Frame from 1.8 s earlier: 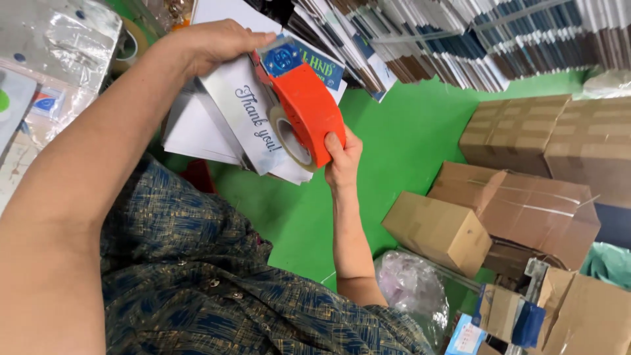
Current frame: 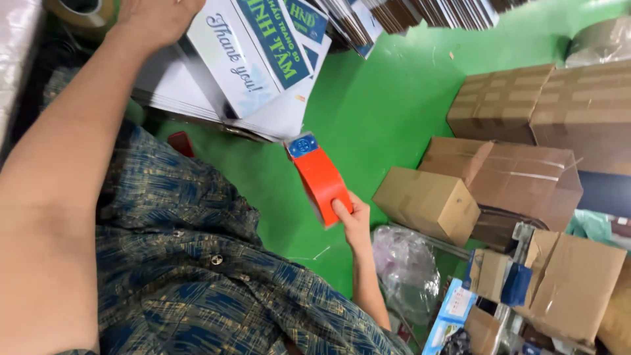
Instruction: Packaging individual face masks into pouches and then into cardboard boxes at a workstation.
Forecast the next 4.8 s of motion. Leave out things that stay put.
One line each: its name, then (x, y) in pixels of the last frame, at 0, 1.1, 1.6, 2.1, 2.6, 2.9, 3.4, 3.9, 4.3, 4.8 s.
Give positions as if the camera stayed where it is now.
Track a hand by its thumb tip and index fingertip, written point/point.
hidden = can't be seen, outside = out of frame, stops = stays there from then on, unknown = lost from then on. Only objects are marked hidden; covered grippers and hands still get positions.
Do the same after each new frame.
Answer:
orange tape dispenser: (318, 180) (350, 189) (334, 170) (345, 163) (289, 91) (326, 117) stops
white printed mask box: (281, 104) (281, 104) (281, 104) (232, 98) (207, 98) (239, 99) (230, 92) (216, 76) (228, 74) (285, 96)
right hand: (335, 196)/(331, 188) (334, 180)/(341, 172) (328, 180)/(333, 167) (330, 170)/(343, 162) (251, 104)/(282, 70) outside (293, 10)/outside (304, 6)/(313, 8) (221, 97)/(246, 28) (325, 69)/(341, 42)

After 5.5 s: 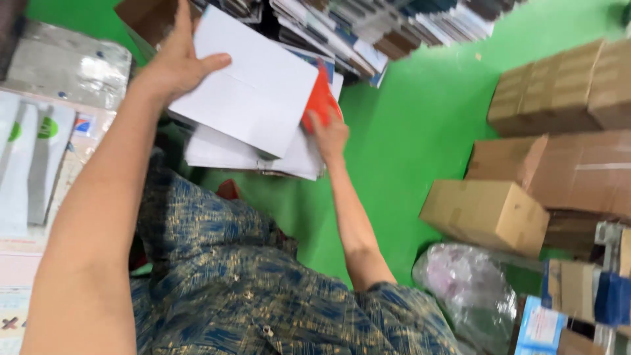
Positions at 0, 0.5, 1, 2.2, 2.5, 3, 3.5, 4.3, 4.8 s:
orange tape dispenser: (321, 102) (262, 75) (221, 69) (227, 58) (230, 59) (238, 49) (367, 160) (299, 116) (299, 116)
white printed mask box: (246, 84) (223, 124) (228, 123) (227, 112) (228, 114) (241, 104) (231, 96) (235, 89) (285, 42)
left hand: (228, 64)/outside (221, 65)/(211, 27) (155, 7)/(183, 21) (194, 47)/(199, 44) (160, 40)/(155, 12) (189, 74)/(139, 20) (178, 79)/(179, 59) (206, 131)/(224, 68) (220, 101)/(161, 43)
right hand: (312, 112)/(327, 104) (320, 84)/(304, 77) (253, 46)/(250, 58) (251, 28)/(251, 44) (251, 29)/(253, 46) (252, 22)/(250, 35) (390, 162)/(384, 158) (297, 85)/(308, 63) (315, 92)/(328, 90)

